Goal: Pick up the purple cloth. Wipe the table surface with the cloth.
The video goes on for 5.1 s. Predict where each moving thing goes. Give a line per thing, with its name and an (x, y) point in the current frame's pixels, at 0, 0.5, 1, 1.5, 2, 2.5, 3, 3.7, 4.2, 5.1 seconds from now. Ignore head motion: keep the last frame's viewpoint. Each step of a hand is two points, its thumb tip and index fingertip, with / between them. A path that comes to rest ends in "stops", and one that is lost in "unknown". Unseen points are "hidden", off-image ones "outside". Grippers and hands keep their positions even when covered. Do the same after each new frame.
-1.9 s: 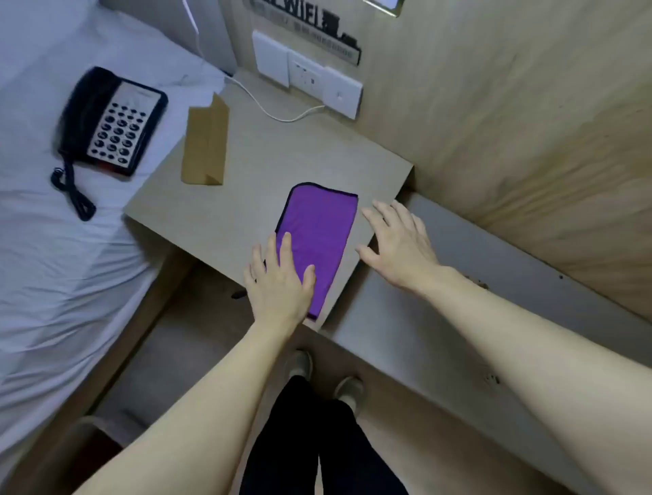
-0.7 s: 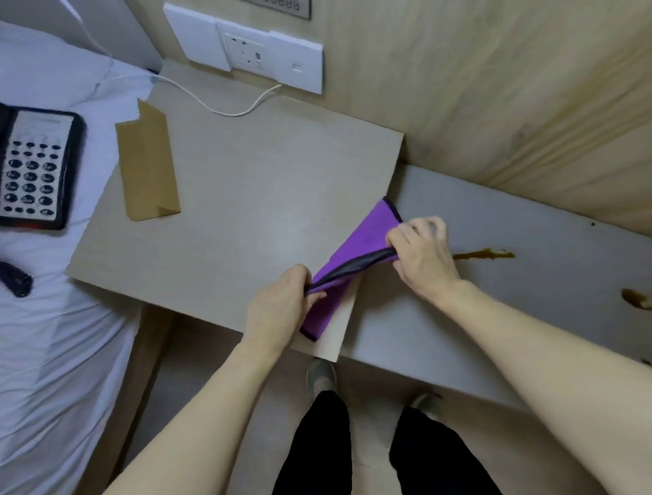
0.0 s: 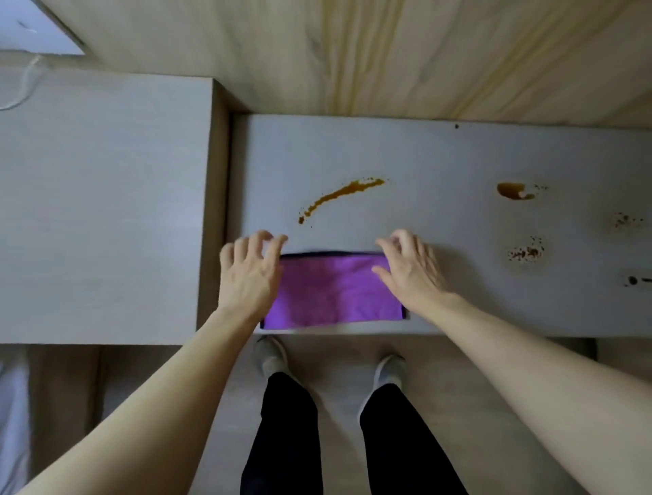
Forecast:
purple cloth with black trim: (331, 291) (332, 280) (327, 191) (326, 171) (328, 198) (331, 242) (338, 272) (380, 294) (409, 296) (426, 173)
left hand: (276, 270)/(278, 241) (329, 293)/(310, 262) (318, 195)/(308, 166) (320, 175)/(307, 142) (322, 206)/(308, 170) (325, 250)/(310, 215) (333, 281)/(316, 247) (377, 303)/(358, 267) (407, 304)/(387, 268) (425, 179)/(409, 144)
right hand: (376, 269)/(383, 248) (335, 291)/(342, 261) (328, 199)/(337, 169) (331, 171)/(340, 139) (335, 201)/(344, 171) (337, 245)/(347, 213) (345, 275)/(354, 241) (388, 299)/(396, 264) (416, 302)/(426, 266) (430, 174)/(441, 141)

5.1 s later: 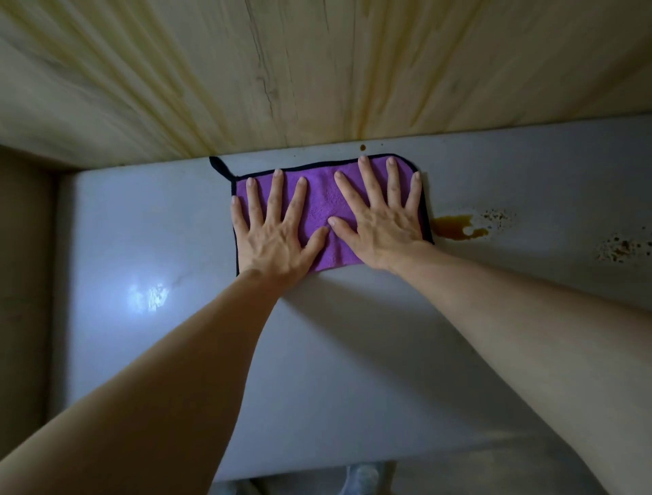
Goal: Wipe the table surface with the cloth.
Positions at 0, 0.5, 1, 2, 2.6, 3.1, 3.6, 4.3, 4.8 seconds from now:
purple cloth with black trim: (329, 215) (329, 194) (329, 193) (356, 235) (387, 339) (409, 386) (441, 390) (518, 382) (507, 323)
left hand: (324, 225)/(298, 180) (325, 197)/(301, 150) (324, 198)/(302, 152) (354, 248)/(329, 197) (382, 355)/(356, 298) (406, 402)/(373, 343) (438, 406)/(401, 348) (517, 398)/(479, 340) (501, 335)/(468, 281)
right hand: (332, 216)/(342, 169) (333, 195)/(344, 150) (336, 188)/(349, 145) (364, 241)/(377, 192) (396, 349)/(407, 296) (421, 395)/(428, 338) (450, 400)/(456, 342) (527, 393)/(532, 336) (516, 333)/(522, 280)

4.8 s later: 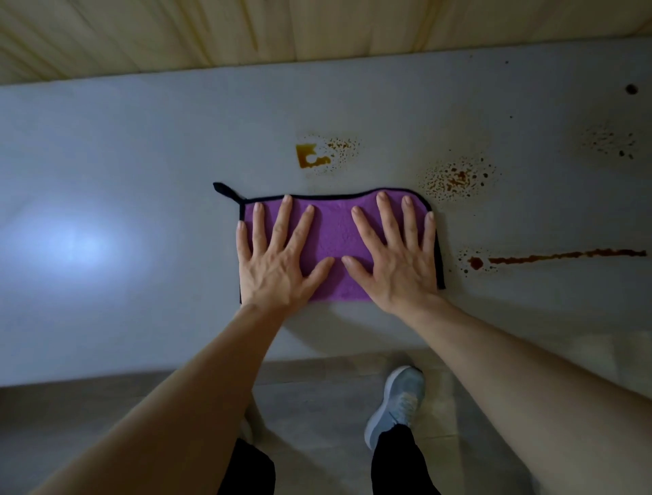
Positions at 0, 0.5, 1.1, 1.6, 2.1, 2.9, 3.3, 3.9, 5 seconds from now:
purple cloth with black trim: (339, 248) (323, 143) (323, 106) (323, 112) (330, 157) (346, 274) (353, 299) (396, 297) (421, 162)
left hand: (330, 257)/(306, 208) (316, 148)/(294, 101) (315, 112)/(295, 67) (315, 120)/(296, 72) (321, 167)/(300, 118) (338, 282)/(316, 233) (347, 311)/(323, 262) (390, 310)/(365, 259) (417, 168)/(391, 121)
right hand: (347, 257)/(360, 209) (330, 151)/(342, 102) (330, 110)/(338, 65) (331, 120)/(342, 73) (337, 166)/(348, 118) (355, 283)/(367, 234) (364, 309)/(375, 260) (409, 307)/(418, 257) (430, 171)/(442, 123)

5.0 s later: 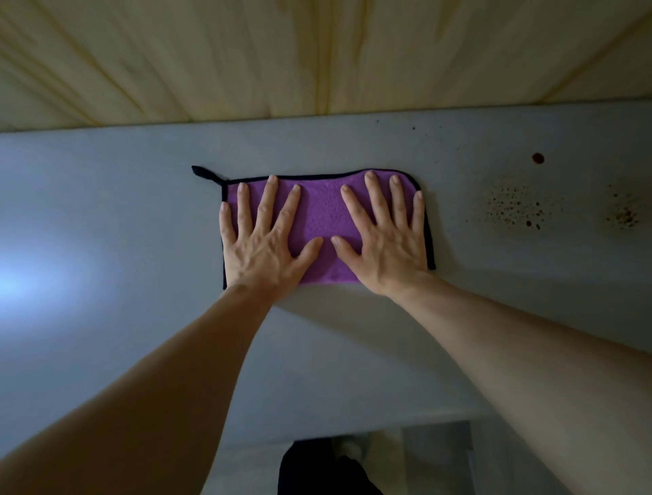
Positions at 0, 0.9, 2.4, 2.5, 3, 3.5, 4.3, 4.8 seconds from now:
purple cloth with black trim: (326, 230) (321, 163) (373, 208) (376, 218) (396, 279) (408, 332) (411, 348) (440, 362)
left hand: (319, 238)/(292, 187) (316, 170)/(289, 119) (368, 219)/(342, 171) (371, 230)/(347, 180) (390, 290)/(365, 240) (402, 345)/(375, 292) (403, 361)/(377, 308) (435, 377)/(406, 320)
right hand: (336, 239)/(349, 188) (332, 170)/(344, 120) (385, 217)/(394, 169) (390, 228)/(398, 180) (410, 289)/(419, 239) (420, 342)/(431, 290) (423, 357)/(434, 305) (453, 371)/(461, 318)

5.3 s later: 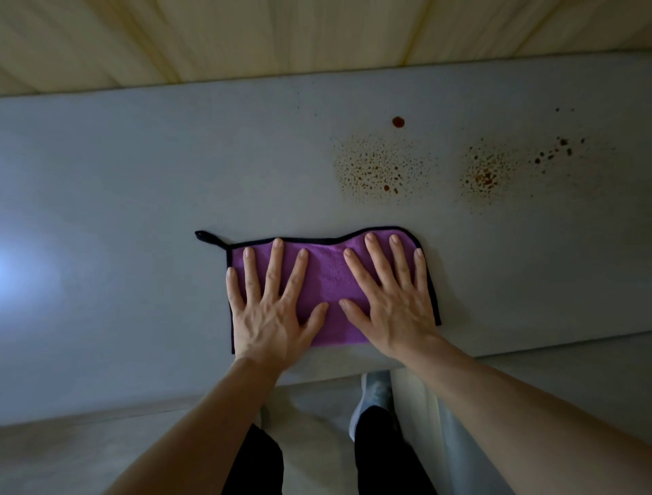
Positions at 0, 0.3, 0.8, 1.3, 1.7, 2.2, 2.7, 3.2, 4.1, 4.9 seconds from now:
purple cloth with black trim: (330, 292) (332, 240) (319, 158) (314, 122) (314, 122) (311, 122) (313, 123) (314, 124) (321, 126) (333, 122)
left hand: (323, 304)/(298, 252) (325, 249)/(301, 198) (313, 165)/(287, 114) (310, 131)/(285, 81) (311, 131)/(284, 81) (311, 130)/(284, 81) (310, 131)/(284, 82) (310, 130)/(284, 81) (320, 133)/(285, 85) (334, 129)/(299, 81)
right hand: (343, 300)/(352, 249) (342, 249)/(354, 200) (329, 167)/(341, 118) (325, 130)/(333, 80) (326, 130)/(334, 83) (326, 130)/(333, 83) (325, 132)/(334, 87) (326, 132)/(333, 84) (334, 130)/(335, 81) (348, 125)/(352, 77)

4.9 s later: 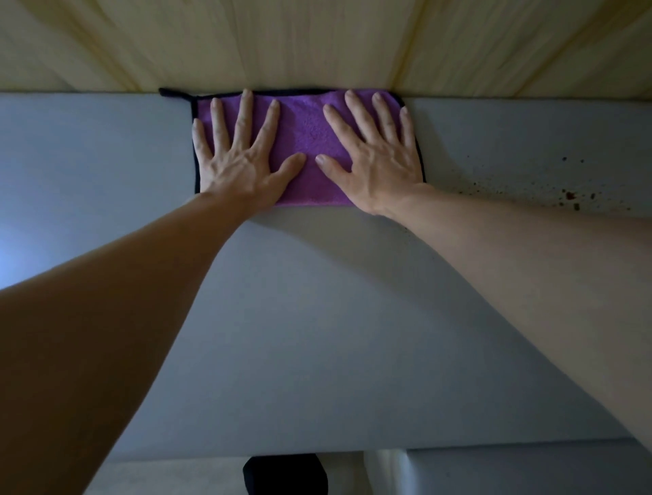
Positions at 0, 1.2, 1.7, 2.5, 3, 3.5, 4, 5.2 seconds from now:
purple cloth with black trim: (306, 149) (332, 146) (344, 177) (370, 294) (395, 381) (433, 382) (441, 265) (438, 148)
left hand: (304, 156)/(272, 102) (329, 153)/(299, 98) (339, 186)/(311, 131) (365, 302)/(335, 242) (387, 395)/(355, 328) (430, 391)/(392, 326) (435, 275)/(406, 218) (437, 149)/(409, 97)
right hand: (321, 153)/(331, 102) (347, 153)/(357, 101) (358, 184)/(369, 133) (385, 306)/(399, 250) (409, 391)/(422, 331) (451, 390)/(460, 329) (452, 276)/(467, 218) (448, 154)/(465, 101)

